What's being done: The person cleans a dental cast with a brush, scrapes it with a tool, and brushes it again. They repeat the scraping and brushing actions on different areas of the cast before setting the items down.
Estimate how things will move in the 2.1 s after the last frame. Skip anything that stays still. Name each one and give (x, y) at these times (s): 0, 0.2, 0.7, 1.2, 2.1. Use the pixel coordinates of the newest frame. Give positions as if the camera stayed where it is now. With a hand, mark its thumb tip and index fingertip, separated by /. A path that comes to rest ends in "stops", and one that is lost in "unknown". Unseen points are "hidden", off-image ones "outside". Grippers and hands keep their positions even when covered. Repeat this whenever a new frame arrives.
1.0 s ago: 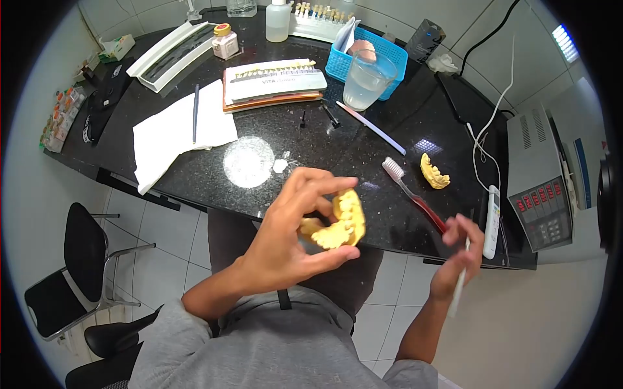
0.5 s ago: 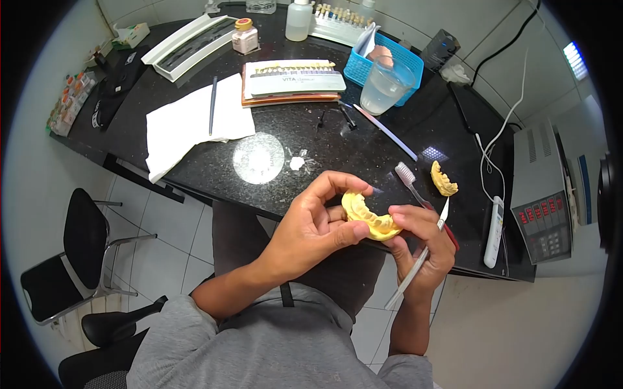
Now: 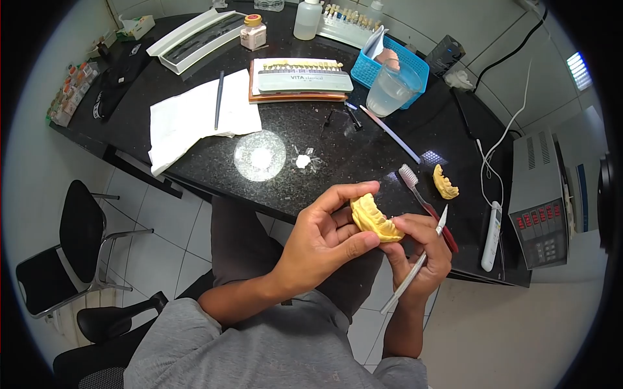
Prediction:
large yellow dental cast: (373, 220) (366, 216) (368, 193) stops
metal scraping tool: (417, 264) (411, 259) (403, 236) (439, 267) (522, 207)
left hand: (377, 238)/(373, 186) (366, 242)/(361, 179) (341, 294)/(350, 274) (345, 298)/(360, 282) (281, 242)/(278, 236)
right hand: (380, 244)/(398, 223) (370, 241)/(386, 219) (377, 217)/(386, 201) (420, 251)/(428, 229) (511, 192)/(500, 198)

